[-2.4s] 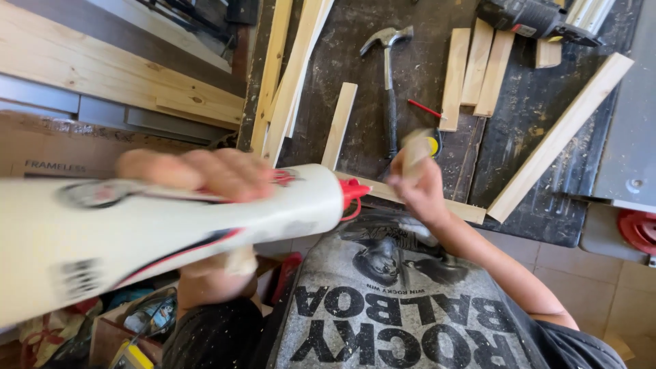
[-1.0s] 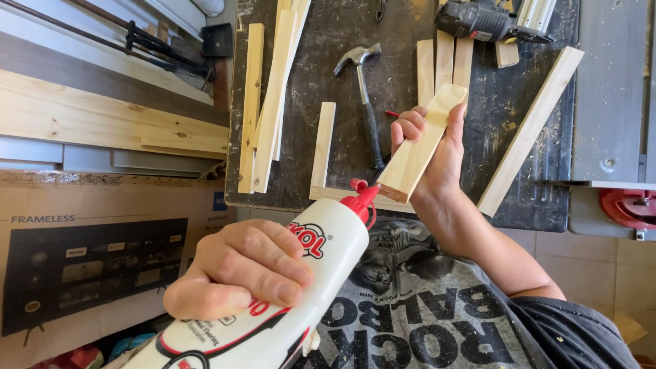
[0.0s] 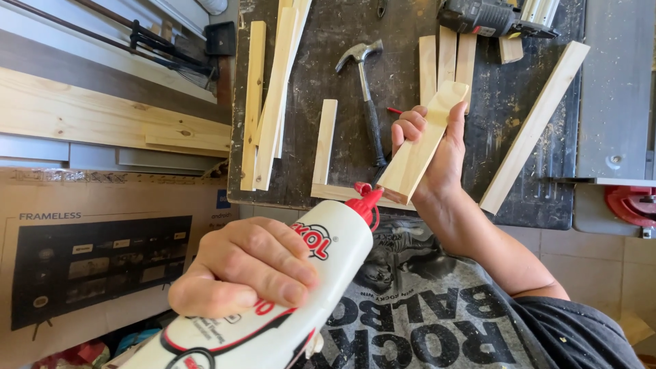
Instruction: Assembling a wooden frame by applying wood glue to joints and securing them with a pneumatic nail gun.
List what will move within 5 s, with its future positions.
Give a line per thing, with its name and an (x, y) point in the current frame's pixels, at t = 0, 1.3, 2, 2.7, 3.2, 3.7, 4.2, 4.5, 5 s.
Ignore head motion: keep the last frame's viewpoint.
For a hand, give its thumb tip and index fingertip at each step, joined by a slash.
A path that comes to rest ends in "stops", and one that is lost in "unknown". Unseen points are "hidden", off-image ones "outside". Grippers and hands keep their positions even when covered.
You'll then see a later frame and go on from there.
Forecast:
white glue bottle with red nozzle: (256, 305) (262, 309) (253, 303) (229, 140) (302, 134) (285, 140) (285, 140) (285, 140) hidden
short wooden slat: (424, 141) (421, 142) (423, 144) (461, 137) (476, 166) (455, 219) (480, 237) (582, 301) outside
long wooden slat: (395, 201) (395, 201) (395, 201) (395, 201) (395, 201) (387, 204) (402, 201) (507, 227) outside
short wooden slat: (325, 141) (325, 141) (325, 141) (325, 141) (325, 141) (327, 135) (352, 106) (505, 103) outside
left hand: (246, 300)/(247, 303) (253, 299)/(254, 298) (247, 291)/(254, 290) (239, 134)/(229, 123) (312, 147)/(292, 128) (330, 178)/(313, 170) (338, 161)/(324, 153) (445, 157)/(437, 141) outside
right hand: (467, 102)/(426, 119) (462, 106)/(422, 120) (464, 108)/(424, 123) (496, 113)/(462, 122) (464, 186)/(480, 180) (441, 222)/(445, 203) (464, 237)/(472, 218) (559, 288)/(578, 275) outside

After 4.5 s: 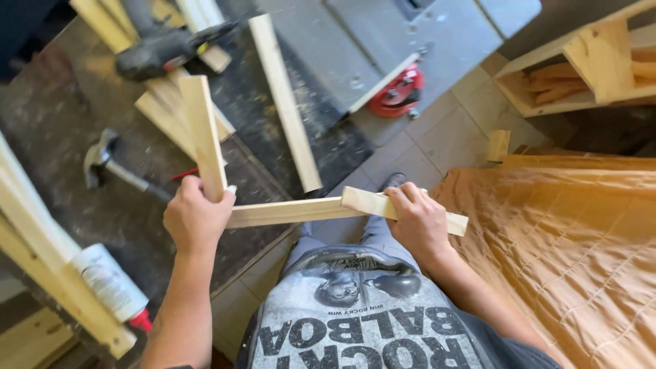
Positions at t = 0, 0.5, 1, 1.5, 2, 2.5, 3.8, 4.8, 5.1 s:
short wooden slat: (405, 210) (628, 128) outside outside outside outside outside outside outside
long wooden slat: (313, 209) (534, 96) outside outside outside outside outside outside outside
short wooden slat: (204, 136) outside outside outside outside outside outside outside outside
left hand: (225, 197)/(205, 192) (466, 45)/(449, 29) outside outside outside outside outside outside outside
right hand: (388, 213)/(388, 195) (598, 134)/(620, 105) outside outside outside outside outside outside outside

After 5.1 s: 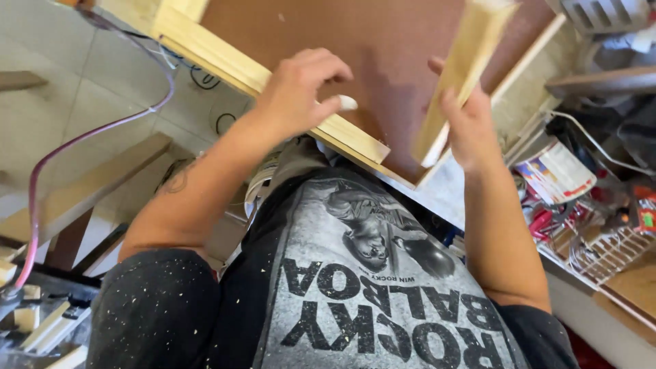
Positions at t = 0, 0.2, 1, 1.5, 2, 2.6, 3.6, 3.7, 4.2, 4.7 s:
short wooden slat: (461, 80) (456, 78) (427, 70) (428, 82) (425, 81) (423, 83) (472, 102) (493, 106) (588, 67) (614, 96)
long wooden slat: (269, 84) (269, 84) (269, 84) (269, 84) (270, 91) (267, 91) (289, 96) (302, 94) outside (372, 72)
short wooden slat: (187, 7) (187, 7) (187, 7) (187, 7) (187, 7) hidden (200, 11) outside (333, 28) (406, 115)
left hand: (343, 98)/(345, 81) (413, 112)/(411, 66) (423, 100)/(421, 62) (437, 103)/(415, 63) (332, 144)/(351, 130) (333, 145)/(357, 127) (345, 149)/(376, 128) (363, 146)/(391, 122) (300, 110)/outside (454, 124)/(471, 82)
right hand: (442, 93)/(435, 63) (472, 58)/(450, 43) (380, 162)/(400, 149) (418, 130)/(425, 123) (407, 107)/(394, 109) (399, 129)/(386, 122) (418, 162)/(403, 120) (435, 165)/(414, 116) (541, 104)/(577, 53) (556, 136)/(603, 89)

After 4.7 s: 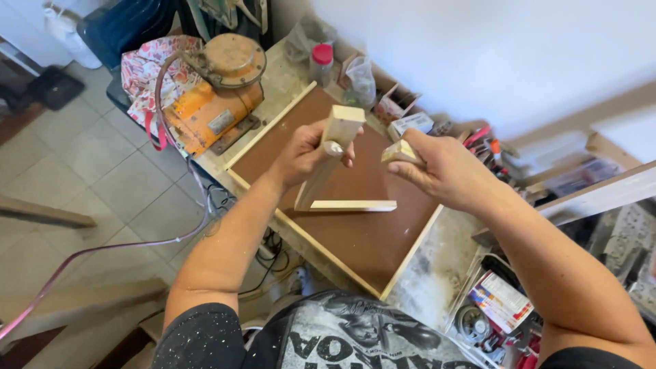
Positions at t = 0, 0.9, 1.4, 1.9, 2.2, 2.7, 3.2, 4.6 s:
short wooden slat: (405, 154) (487, 162) (496, 167) (499, 172) (492, 170) (485, 170) (477, 174) (497, 173)
long wooden slat: (326, 162) (415, 157) (425, 160) (426, 162) (423, 161) (422, 159) (419, 161) (430, 161)
short wooden slat: (353, 206) (357, 222) (360, 226) (351, 224) (349, 222) (345, 229) (340, 234) (373, 215)
left hand: (343, 148)/(353, 145) (441, 162)/(427, 169) (447, 166)/(432, 170) (443, 171)/(425, 166) (444, 178)/(425, 161) (446, 181)/(429, 160) (440, 182)/(424, 166) (451, 182)/(434, 164)
right hand: (389, 165)/(406, 157) (458, 169)/(474, 167) (462, 171)/(476, 166) (460, 173)/(476, 168) (461, 176)/(478, 172) (455, 178)/(476, 173) (449, 179)/(466, 174) (460, 181)/(476, 173)

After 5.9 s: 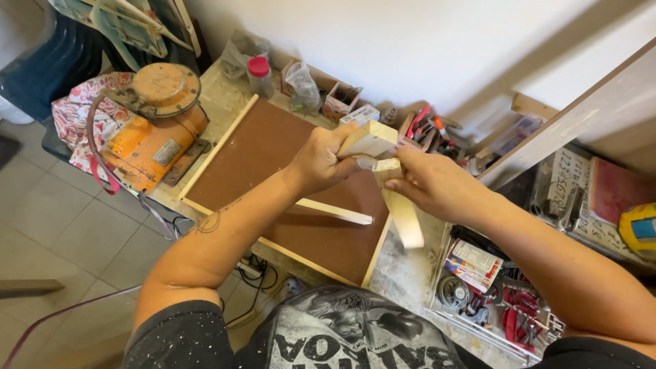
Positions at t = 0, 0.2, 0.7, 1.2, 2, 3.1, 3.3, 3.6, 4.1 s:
short wooden slat: (400, 203) (408, 199) (423, 163) (418, 160) (418, 159) (398, 158) (397, 162) (463, 162) (362, 152)
long wooden slat: (354, 149) (354, 153) (366, 158) (362, 156) (362, 156) (356, 157) (357, 161) (348, 147) (250, 175)
short wooden slat: (332, 211) (332, 210) (335, 216) (348, 217) (341, 219) (346, 218) (346, 218) (344, 187) (243, 129)
left hand: (374, 157)/(357, 147) (373, 165)/(357, 151) (386, 174)/(365, 159) (386, 172)/(361, 160) (383, 173)/(362, 160) (381, 175)/(367, 159) (376, 174)/(362, 160) (359, 166)/(354, 153) (296, 192)/(300, 176)
right hand: (386, 183)/(394, 167) (388, 180)/(394, 161) (406, 174)/(405, 154) (406, 176)/(412, 158) (405, 173)/(414, 158) (386, 169)/(403, 161) (384, 168)/(400, 159) (375, 164)/(400, 143) (318, 187)/(306, 181)

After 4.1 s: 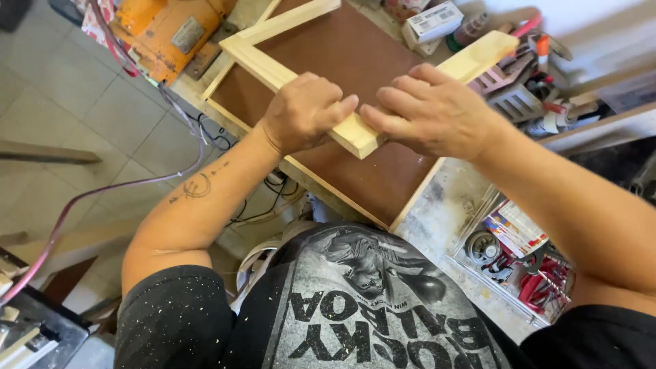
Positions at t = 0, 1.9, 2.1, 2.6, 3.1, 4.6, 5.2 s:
short wooden slat: (446, 80) (399, 133) (394, 139) stops
long wooden slat: (292, 90) (296, 136) (294, 138) (286, 132) (288, 132) (273, 113) (269, 111)
short wooden slat: (290, 19) hidden (246, 72) (265, 31) (255, 32) (251, 28) (236, 23)
left hand: (348, 123)/(356, 101) (258, 87)/(243, 77) (261, 93)/(237, 63) (245, 106)/(223, 83) (242, 109)/(232, 82) (245, 98)/(235, 96) (229, 89)/(224, 95)
right hand: (380, 124)/(366, 112) (354, 195)/(346, 165) (337, 156)/(337, 137) (268, 70)/(245, 52) (256, 73)/(244, 61) (246, 78)/(239, 67) (232, 77)/(225, 66)

